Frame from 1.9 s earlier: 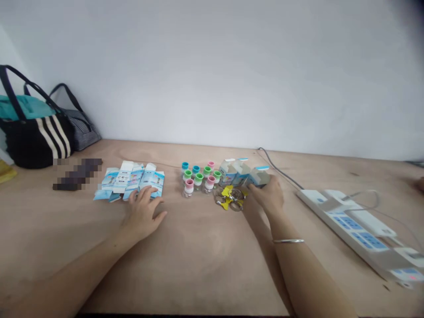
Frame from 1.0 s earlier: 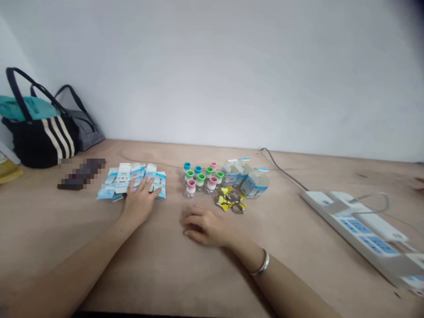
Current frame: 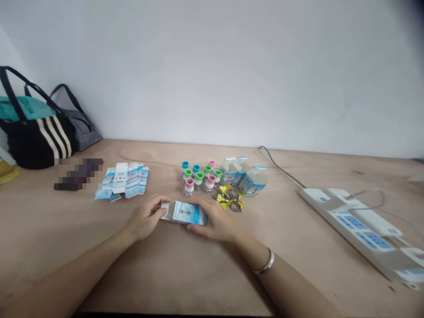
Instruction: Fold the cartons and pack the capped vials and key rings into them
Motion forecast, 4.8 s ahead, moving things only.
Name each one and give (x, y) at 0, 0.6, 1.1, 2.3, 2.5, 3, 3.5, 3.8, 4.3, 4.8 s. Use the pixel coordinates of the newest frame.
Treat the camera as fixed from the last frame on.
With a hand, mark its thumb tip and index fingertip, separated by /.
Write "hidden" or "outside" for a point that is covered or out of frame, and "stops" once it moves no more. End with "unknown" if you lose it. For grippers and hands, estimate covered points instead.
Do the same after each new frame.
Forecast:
blue and white carton: (186, 213) (186, 214) (187, 217) (264, 191) stops
blue and white carton: (121, 178) (121, 178) (121, 178) (121, 178) (121, 178) (128, 177) (175, 199) (185, 220) (191, 216) (189, 219)
left hand: (165, 208)/(170, 201) (169, 209)/(171, 202) (177, 224)/(178, 205) (155, 202)/(152, 198) (154, 201)/(148, 195) (152, 197)/(148, 187) (158, 198)/(157, 187) (173, 209)/(173, 202) (174, 217)/(175, 211) (174, 214)/(174, 204)
right hand: (190, 226)/(186, 203) (189, 227)/(185, 204) (187, 231)/(181, 205) (253, 190)/(272, 184) (223, 188)/(227, 188) (190, 228)/(194, 225) (190, 219)/(201, 183) (191, 238)/(184, 204) (189, 229)/(187, 206) unknown

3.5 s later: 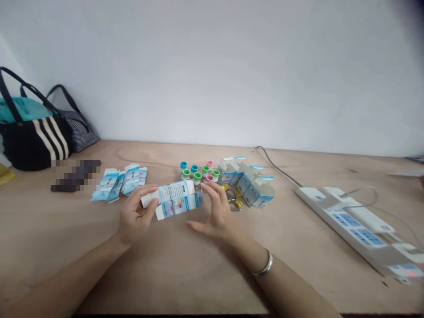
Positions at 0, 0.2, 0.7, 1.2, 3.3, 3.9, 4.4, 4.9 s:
blue and white carton: (174, 199) (184, 220) (189, 216) (187, 218) hidden (164, 164) stops
blue and white carton: (132, 178) (132, 178) (132, 178) (132, 178) (132, 178) (133, 179) (166, 214) (181, 218)
left hand: (156, 198)/(155, 187) (172, 209)/(172, 202) (172, 217)/(173, 211) (172, 215)/(172, 204) unknown
right hand: (189, 219)/(199, 183) (189, 238)/(182, 204) (187, 229)/(186, 206) unknown

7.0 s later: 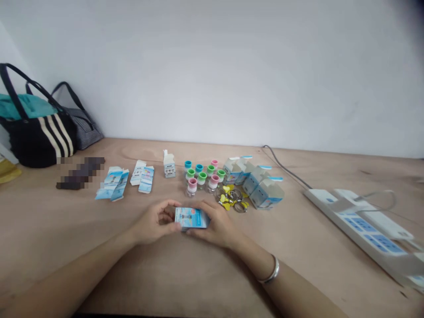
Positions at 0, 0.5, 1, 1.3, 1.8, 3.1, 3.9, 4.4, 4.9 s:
blue and white carton: (191, 217) (172, 194) (172, 176) stops
blue and white carton: (143, 176) (143, 176) (143, 176) (144, 174) hidden (189, 215) (191, 217) (152, 178) (157, 171)
left hand: (180, 224)/(182, 206) (166, 207)/(165, 192) (160, 187)/(155, 173) (149, 183)/(153, 172) unknown
right hand: (189, 232)/(188, 208) (195, 219)/(195, 195) (195, 220)/(193, 199) (194, 221)/(192, 201) (194, 218)/(209, 182) (192, 227)/(186, 205) (192, 229)/(185, 206) (190, 236)/(188, 201) (190, 234)/(187, 209)

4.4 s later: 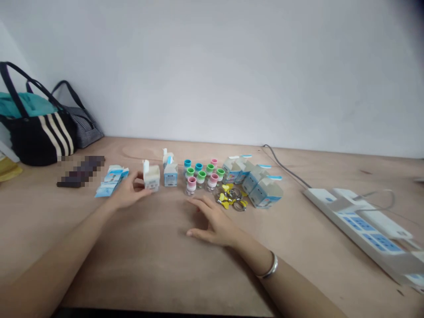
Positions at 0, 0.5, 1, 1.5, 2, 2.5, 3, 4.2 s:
blue and white carton: (152, 177) (157, 169) stops
blue and white carton: (109, 181) (109, 181) (109, 178) (180, 212) (185, 223) (192, 219) stops
left hand: (152, 191)/(151, 177) (144, 180)/(142, 165) (110, 176)/(106, 165) (177, 206)/(179, 191) (179, 207)/(179, 199) (175, 223)/(178, 212) (166, 219)/(175, 209) (177, 226)/(178, 208)
right hand: (189, 234)/(187, 200) (189, 232)/(186, 207) (189, 231)/(186, 208) (193, 222)/(204, 183) (196, 230)/(187, 206) (191, 231)/(193, 207) (189, 227)/(191, 205) (189, 227)/(192, 207)

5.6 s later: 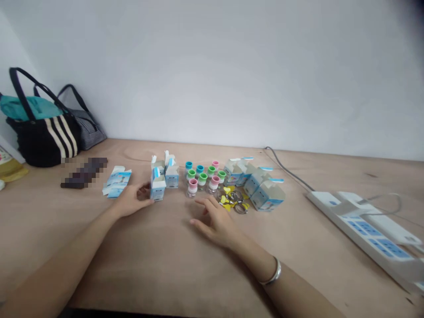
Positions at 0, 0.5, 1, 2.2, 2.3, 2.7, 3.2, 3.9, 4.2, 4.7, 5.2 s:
blue and white carton: (118, 182) (120, 179) (157, 178) (192, 217) (193, 217) (193, 219) (178, 205) (166, 192) (166, 192) (168, 199) (183, 212)
left hand: (153, 200)/(153, 185) (134, 188)/(127, 173) (137, 191)/(132, 177) (178, 219)/(180, 207) (177, 218)/(178, 202) (179, 218)/(181, 206) (168, 218)/(173, 199) (175, 234)/(178, 228) (173, 225)/(182, 214) (168, 203)/(161, 197) (178, 219)/(178, 197)
right hand: (193, 219)/(194, 201) (193, 222)/(191, 205) (197, 215)/(209, 186) (191, 230)/(187, 205) (192, 230)/(187, 206) (190, 234)/(185, 208) (196, 216)/(200, 190) (192, 227)/(187, 208) (192, 227)/(187, 208) (192, 226)/(188, 210) (203, 220)/(191, 205)

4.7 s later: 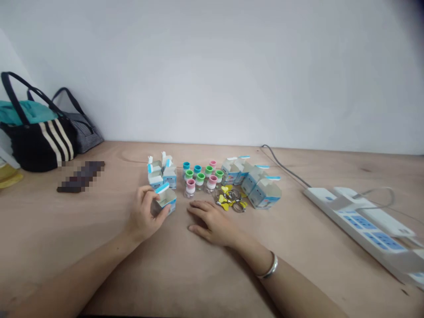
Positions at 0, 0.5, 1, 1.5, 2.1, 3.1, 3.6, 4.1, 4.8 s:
blue and white carton: (166, 200) (182, 213) stops
green-capped vial: (200, 180) (200, 180) (200, 180) (202, 180) (190, 196) (184, 212) stops
key ring with yellow tag: hidden hidden hidden hidden hidden (223, 198) (188, 214) hidden hidden
left hand: (166, 204)/(159, 199) (177, 219)/(176, 198) (178, 220)/(179, 196) (181, 220)/(180, 200) (180, 220)/(176, 195) (180, 221)/(181, 207) (180, 221)/(179, 201) (181, 221)/(180, 203) (180, 221)/(180, 210)
right hand: (191, 226)/(187, 210) (202, 220)/(189, 205) (198, 204)/(195, 204) (203, 181)/(203, 180) (195, 201)/(198, 198) (223, 191)/(223, 196) (182, 214)/(186, 215) (196, 198)/(194, 197) (233, 199)/(235, 204)

